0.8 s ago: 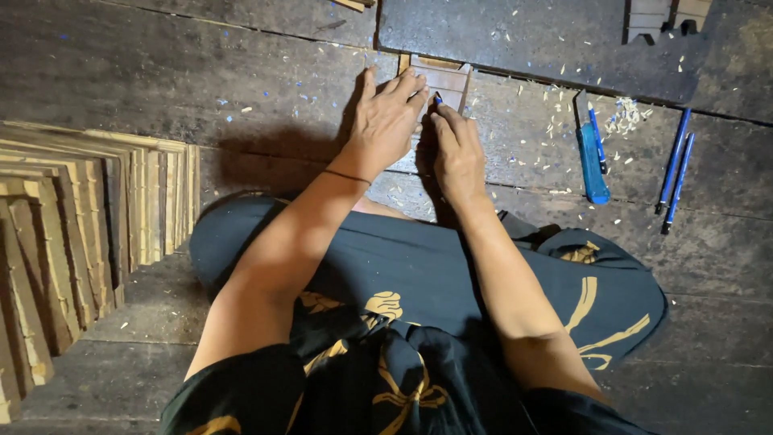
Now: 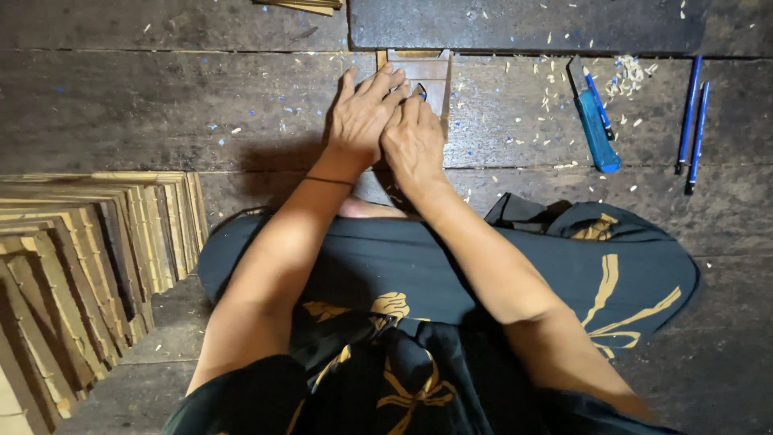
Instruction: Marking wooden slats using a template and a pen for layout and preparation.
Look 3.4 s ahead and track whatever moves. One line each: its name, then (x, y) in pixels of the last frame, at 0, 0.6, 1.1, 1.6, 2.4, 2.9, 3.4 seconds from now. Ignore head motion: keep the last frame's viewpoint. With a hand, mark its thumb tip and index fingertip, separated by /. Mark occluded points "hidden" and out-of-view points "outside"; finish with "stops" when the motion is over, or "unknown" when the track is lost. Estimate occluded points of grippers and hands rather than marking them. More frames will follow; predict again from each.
brown template with cutouts: (418, 93) (417, 95) (417, 96) (418, 95) (413, 94) (416, 82) (506, 110)
blue marking pen: (420, 94) (421, 101) (420, 104) hidden hidden hidden (503, 122)
left hand: (402, 109)/(406, 85) (403, 109)/(407, 86) (401, 109)/(406, 86) (400, 106)/(407, 83) (394, 109)/(401, 73) (398, 108)/(396, 70) (434, 95)/(383, 45)
right hand: (399, 120)/(407, 100) (395, 124)/(404, 106) (395, 128)/(404, 109) (397, 125)/(406, 108) (415, 81)/(421, 81) (440, 109)/(440, 80) (474, 141)/(505, 115)

